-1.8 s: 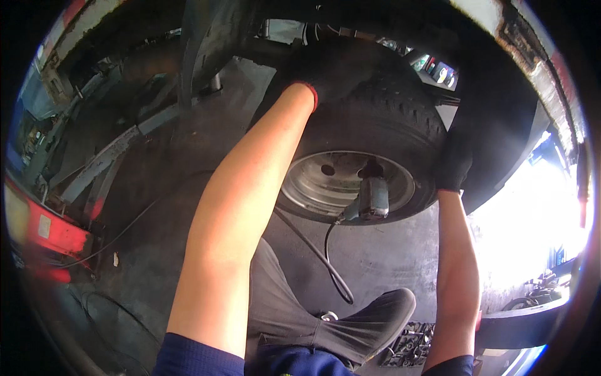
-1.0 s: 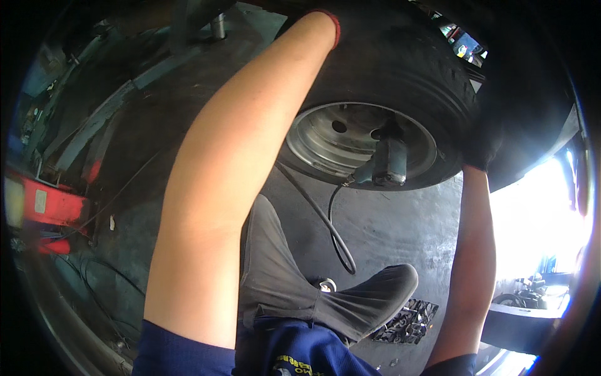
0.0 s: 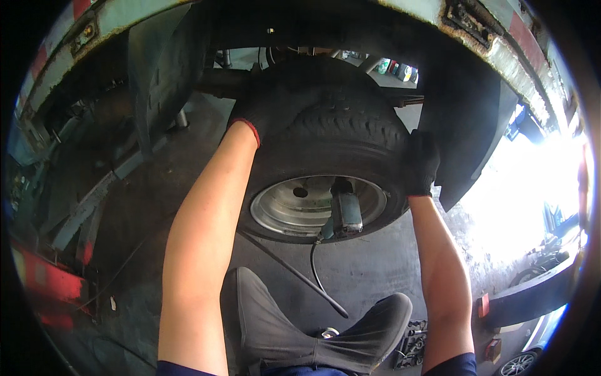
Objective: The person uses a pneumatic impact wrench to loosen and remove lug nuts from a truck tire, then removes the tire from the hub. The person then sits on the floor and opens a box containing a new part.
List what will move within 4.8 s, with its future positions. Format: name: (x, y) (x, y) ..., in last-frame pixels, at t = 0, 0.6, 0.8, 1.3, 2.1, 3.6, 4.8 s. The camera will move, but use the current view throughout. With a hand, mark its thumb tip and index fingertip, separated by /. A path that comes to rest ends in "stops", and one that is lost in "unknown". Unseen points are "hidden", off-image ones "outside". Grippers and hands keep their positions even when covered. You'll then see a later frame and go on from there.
left hand: (319, 90)/(315, 69) (277, 97)/(282, 84) (267, 103)/(273, 89) (307, 91)/(306, 72) (301, 97)/(299, 81) (198, 292)/(194, 289) (188, 293)/(182, 294)
right hand: (409, 140)/(410, 138) (399, 134)/(397, 132) (398, 133)/(398, 132) (404, 135)/(406, 140) (414, 142)/(414, 134) (456, 172)/(463, 158) (413, 164)/(421, 154)

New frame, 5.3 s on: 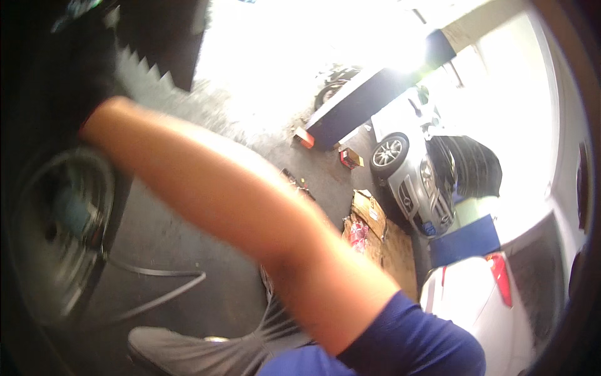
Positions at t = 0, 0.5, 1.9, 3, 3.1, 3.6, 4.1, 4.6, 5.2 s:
orange and black headlight box lid: (303, 137) (303, 137) (303, 137) (303, 137) (303, 137) (313, 149) (337, 165) (337, 165) (350, 161)
right hand: (89, 140)/(92, 121) (181, 252)/(171, 245) (425, 239)/(421, 241) (355, 152)/(349, 159) (341, 150)/(335, 155) (323, 149)/(321, 153) (345, 171)/(344, 172) (340, 170)/(341, 165) (349, 165)/(354, 162)

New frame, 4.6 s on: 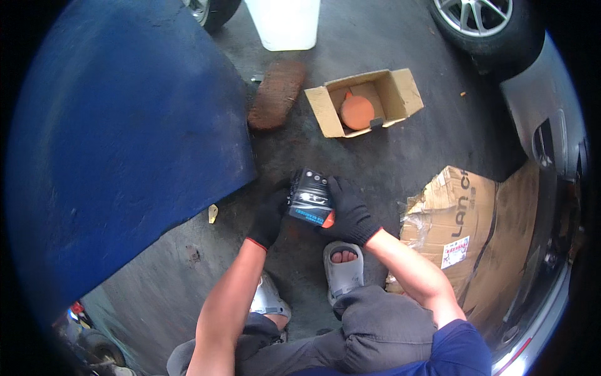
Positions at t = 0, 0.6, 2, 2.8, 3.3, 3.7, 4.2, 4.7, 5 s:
orange and black headlight box lid: (311, 198) (338, 187) (344, 215) (347, 201) (350, 203) (359, 203) (353, 212) (344, 217) (357, 203)
left hand: (292, 203)/(288, 179) (305, 209)/(289, 171) (312, 211)/(317, 187) (290, 197)/(290, 181) (292, 200)/(290, 184) (291, 198)/(288, 179) (322, 213)/(304, 168) (328, 214)/(319, 167) (293, 192)/(283, 157)
right hand: (321, 223)/(327, 180) (334, 223)/(356, 177) (350, 231)/(344, 194) (339, 220)/(364, 180) (344, 216)/(363, 180) (349, 231)/(362, 186) (355, 234)/(353, 194) (347, 241)/(349, 192) (353, 218)/(374, 177)

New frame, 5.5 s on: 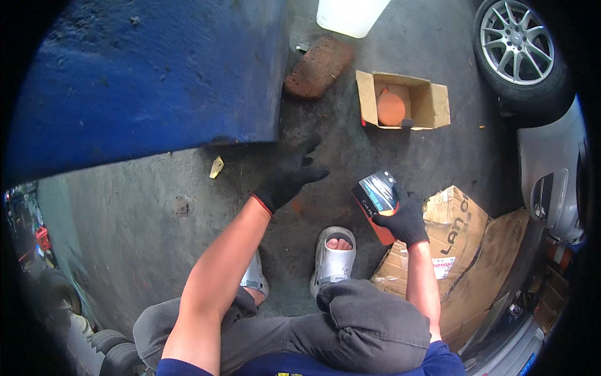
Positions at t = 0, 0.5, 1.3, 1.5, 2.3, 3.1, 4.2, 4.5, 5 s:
orange and black headlight box lid: (378, 204) (377, 195) (356, 212) (352, 216) (362, 222) (370, 222) (362, 213) (364, 213) (366, 210)
orange box tray with foam insert and bulb: hidden hidden hidden hidden (346, 228) (325, 223) (327, 219) (329, 213) (316, 200)
left hand: (326, 172)/(316, 140) (332, 182)/(324, 148) (329, 189)/(333, 177) (336, 193)/(337, 162) (356, 209)/(354, 174) (260, 170)/(284, 166) (288, 178)/(303, 175) (288, 175)/(304, 173) (271, 165)/(284, 161)
right hand: (377, 217)/(396, 185) (371, 224)/(401, 186) (349, 241)/(377, 198) (354, 239)/(370, 196) (369, 221)/(358, 190) (402, 210)/(369, 201) (397, 200)/(369, 192) stops

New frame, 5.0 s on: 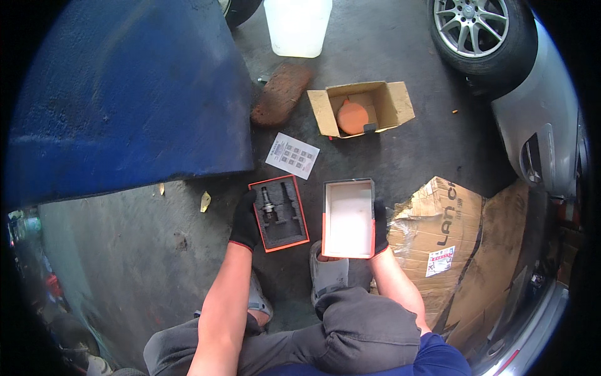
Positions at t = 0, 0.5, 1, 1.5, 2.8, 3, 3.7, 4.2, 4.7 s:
orange and black headlight box lid: (348, 218) (333, 219) (288, 219) (286, 240) (240, 303) (237, 303) (243, 306) (247, 310) (244, 314)
orange box tray with foam insert and bulb: (279, 213) (266, 205) stops
round orange cap: (352, 118) (352, 118) (352, 118) (352, 118) (338, 160) (341, 159) (277, 222) (282, 220) (282, 220)
orange plastic pry tool: hidden hidden hidden hidden hidden hidden (336, 159) (335, 160) (343, 135)
left hand: (252, 192)/(264, 187) (255, 201)/(245, 192) (259, 196)/(254, 189) (237, 317)/(224, 280) (203, 294)/(204, 263) (199, 297)/(199, 267) (206, 297)/(209, 267) (209, 301)/(213, 270) (207, 307)/(210, 276)
right hand: (380, 201)/(351, 198) (353, 211)/(337, 205) (313, 245)/(313, 253) (317, 232)/(313, 217) (348, 157)/(345, 148) (350, 155)/(347, 150) (282, 229)/(288, 205) (339, 151)/(350, 151) (343, 144)/(348, 141)

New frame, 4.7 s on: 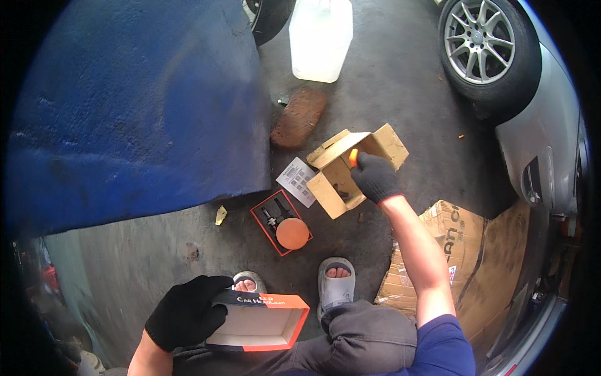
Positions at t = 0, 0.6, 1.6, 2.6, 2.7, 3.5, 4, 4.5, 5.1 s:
orange and black headlight box lid: (257, 321) (255, 323) (261, 324) (275, 328) (279, 332) (293, 366) outside outside outside
small open cardboard box: (354, 170) (354, 170) (354, 170) (358, 168) (358, 168) (364, 164) (361, 337) outside outside
orange plastic pry tool: (354, 158) hidden (273, 224) (273, 224) (273, 224) (273, 224) hidden hidden hidden
small black part: (342, 194) (342, 194) (337, 160) (287, 177) (287, 177) (287, 177) hidden hidden hidden
left hand: (222, 313)/(227, 284) (221, 312)/(227, 285) (226, 313)/(231, 286) (232, 344)/(233, 299) (235, 347)/(239, 306) (270, 356)/(270, 343) outside outside outside
right hand: (353, 167)/(358, 164) (275, 223)/(276, 215) (336, 170)/(343, 170) (334, 218)/(344, 202) (334, 212)/(344, 200) (383, 208)/(381, 206) outside unknown

